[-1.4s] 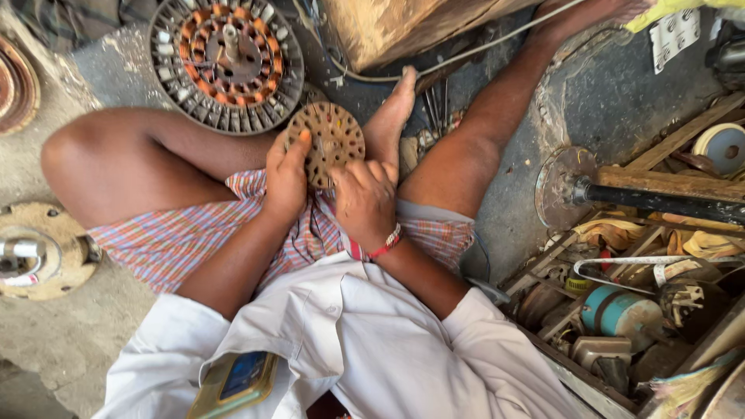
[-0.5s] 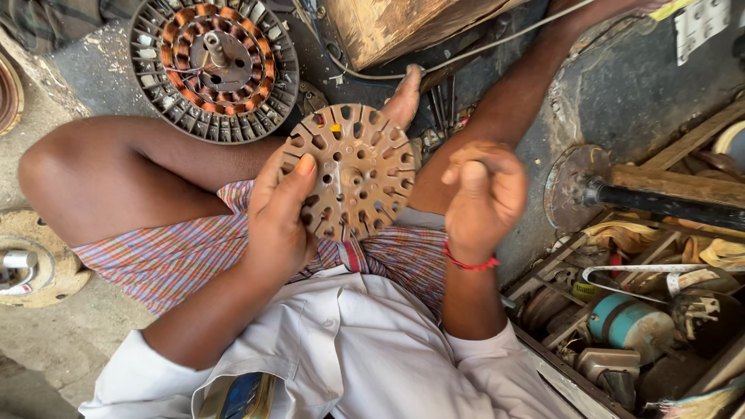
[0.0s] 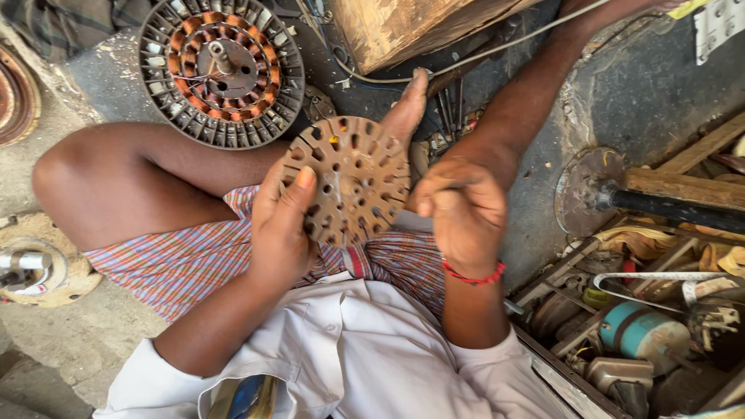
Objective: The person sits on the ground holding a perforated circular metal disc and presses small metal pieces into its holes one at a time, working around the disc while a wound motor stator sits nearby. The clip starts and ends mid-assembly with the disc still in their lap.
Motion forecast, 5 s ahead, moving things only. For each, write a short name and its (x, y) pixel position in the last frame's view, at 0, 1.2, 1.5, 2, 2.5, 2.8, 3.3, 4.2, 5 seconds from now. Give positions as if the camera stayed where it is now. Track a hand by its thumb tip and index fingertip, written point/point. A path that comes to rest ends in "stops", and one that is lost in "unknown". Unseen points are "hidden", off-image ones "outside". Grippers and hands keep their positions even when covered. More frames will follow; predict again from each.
perforated circular metal disc: (345, 180) (336, 159) (338, 159) (338, 159) (338, 157) (334, 153) (335, 155) (330, 153) (324, 152)
small flat metal tool: (456, 185) (384, 172) (376, 172) (371, 169) (367, 169) (372, 169) (355, 183) hidden hidden
left hand: (304, 175)/(321, 149) (314, 150)/(325, 139) (317, 151)/(328, 139) (318, 151)/(328, 139) (319, 149)/(328, 136) (312, 143)/(324, 131) (314, 144)/(327, 135) (303, 139)/(318, 129) (293, 139)/(307, 129)
right hand: (442, 190)/(443, 181) (375, 181)/(372, 177) (367, 182)/(362, 176) (363, 177)/(362, 168) (360, 174)/(365, 167) (362, 174)/(364, 164) (355, 183)/(350, 173) (353, 189)/(340, 178) (345, 197)/(333, 183)

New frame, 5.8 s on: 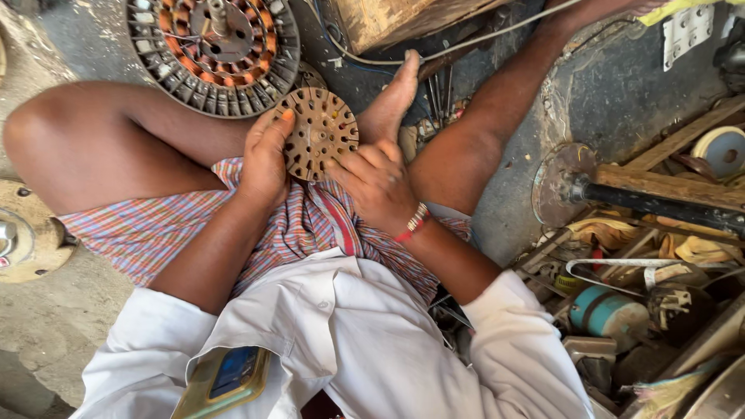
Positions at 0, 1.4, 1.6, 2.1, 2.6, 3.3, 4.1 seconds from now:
right hand: (339, 176)/(326, 162) (328, 181)/(319, 169) (325, 172)/(313, 158) (332, 174)/(317, 161) (329, 172)/(319, 159) (323, 177)/(312, 163) (321, 175)/(309, 162)

